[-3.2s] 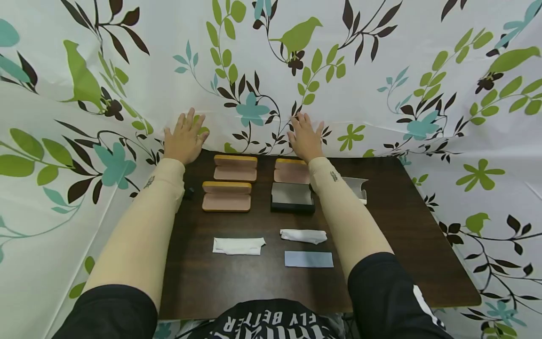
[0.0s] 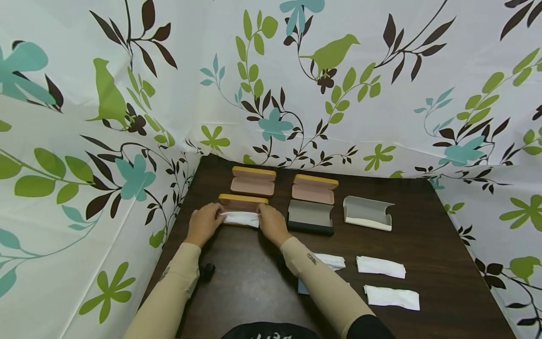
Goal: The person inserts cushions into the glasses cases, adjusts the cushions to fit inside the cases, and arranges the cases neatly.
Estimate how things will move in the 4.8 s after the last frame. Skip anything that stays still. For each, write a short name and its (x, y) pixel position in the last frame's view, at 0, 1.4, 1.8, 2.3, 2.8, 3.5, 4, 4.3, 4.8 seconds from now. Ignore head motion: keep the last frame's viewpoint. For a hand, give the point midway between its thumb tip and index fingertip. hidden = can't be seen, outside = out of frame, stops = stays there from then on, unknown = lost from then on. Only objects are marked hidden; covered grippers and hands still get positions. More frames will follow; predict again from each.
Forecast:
left hand: (220, 217) (236, 223) (218, 193) (220, 195) (220, 199) (219, 204) (218, 208) stops
right hand: (254, 217) (277, 223) (271, 206) (258, 199) (258, 204) (257, 209) (257, 212) stops

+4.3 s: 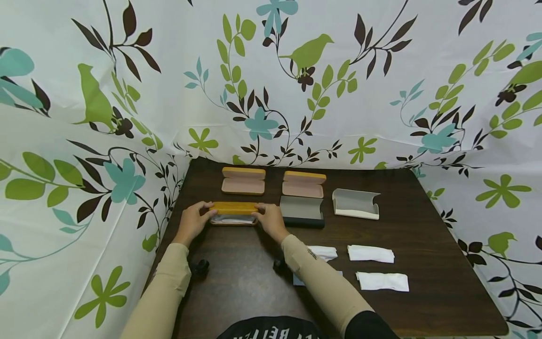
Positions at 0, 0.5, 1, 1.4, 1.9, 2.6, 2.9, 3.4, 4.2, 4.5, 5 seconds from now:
folded white cloth: (322, 252) (322, 252) (322, 252) (322, 252) (322, 252) (311, 253) (311, 253) (310, 251) (285, 229) (276, 219) (259, 201)
left hand: (210, 209) (210, 211) (211, 217) (212, 218) (232, 215) (289, 246) (295, 252) (291, 251) (265, 227) (255, 218) (238, 198)
right hand: (249, 211) (249, 212) (250, 216) (253, 213) (291, 221) (329, 255) (329, 256) (327, 256) (300, 229) (290, 219) (274, 202)

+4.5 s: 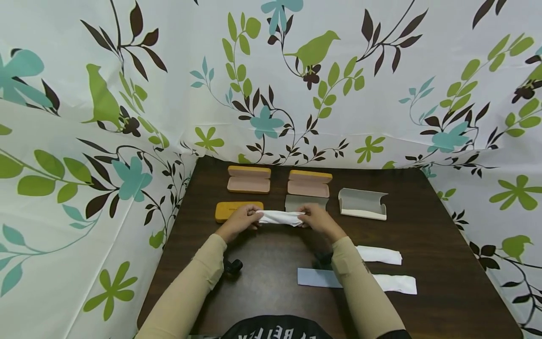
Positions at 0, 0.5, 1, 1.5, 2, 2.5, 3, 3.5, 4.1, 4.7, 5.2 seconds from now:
folded white cloth: (280, 218) (264, 200) (248, 189) stops
left hand: (260, 216) (243, 197) (227, 185) (223, 180) (223, 178) (221, 178) (220, 169) (227, 168) (226, 172) (226, 175) (226, 178)
right hand: (295, 218) (279, 201) (264, 189) (259, 184) (260, 182) (262, 180) (270, 172) (264, 169) (264, 173) (264, 176) (262, 177)

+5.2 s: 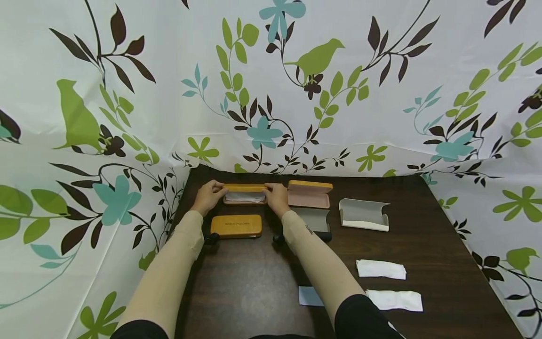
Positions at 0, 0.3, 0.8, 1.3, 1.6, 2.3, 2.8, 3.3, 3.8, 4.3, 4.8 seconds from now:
folded light blue cloth: (311, 296) (311, 296) (311, 296) (311, 296) (311, 296) (311, 296) (311, 296) (311, 296) (330, 300) (330, 303) (328, 295)
left hand: (221, 189) (221, 190) (222, 194) (222, 196) (222, 195) (224, 190) (273, 228) (299, 280) (303, 294) (301, 296) (301, 291)
right hand: (259, 187) (259, 188) (260, 191) (260, 194) (262, 197) (276, 195) (305, 222) (334, 281) (344, 295) (344, 299) (342, 290)

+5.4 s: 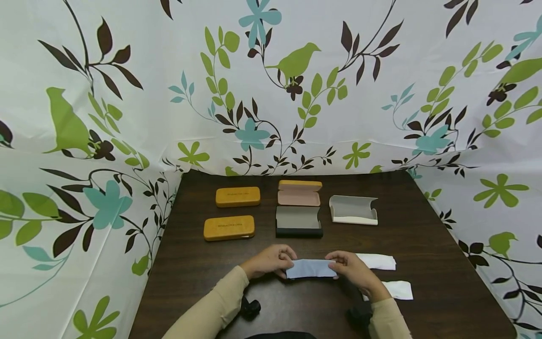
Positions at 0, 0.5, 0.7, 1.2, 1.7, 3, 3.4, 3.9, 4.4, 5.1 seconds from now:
folded light blue cloth: (311, 268) (306, 259) (305, 253) (300, 235) (295, 216) (298, 197) stops
left hand: (294, 268) (287, 255) (285, 250) (278, 228) (266, 205) (257, 186) (257, 187) (259, 185) (270, 182) (279, 184)
right hand: (327, 266) (324, 259) (323, 254) (317, 235) (312, 214) (312, 194) (316, 193) (323, 192) (318, 182) (315, 184)

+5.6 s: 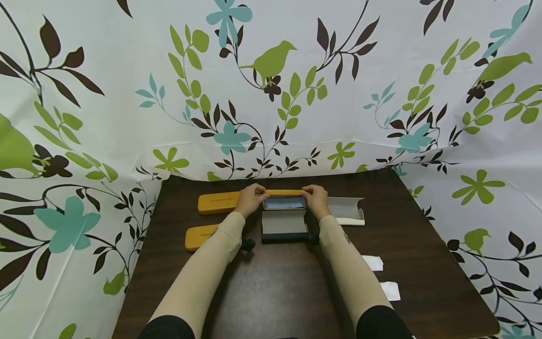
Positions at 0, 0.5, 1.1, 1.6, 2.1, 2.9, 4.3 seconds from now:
left hand: (264, 194) (264, 200) (264, 200) (263, 201) (260, 200) (268, 201) (288, 260)
right hand: (301, 190) (301, 196) (300, 197) (300, 198) (302, 197) (309, 201) (375, 264)

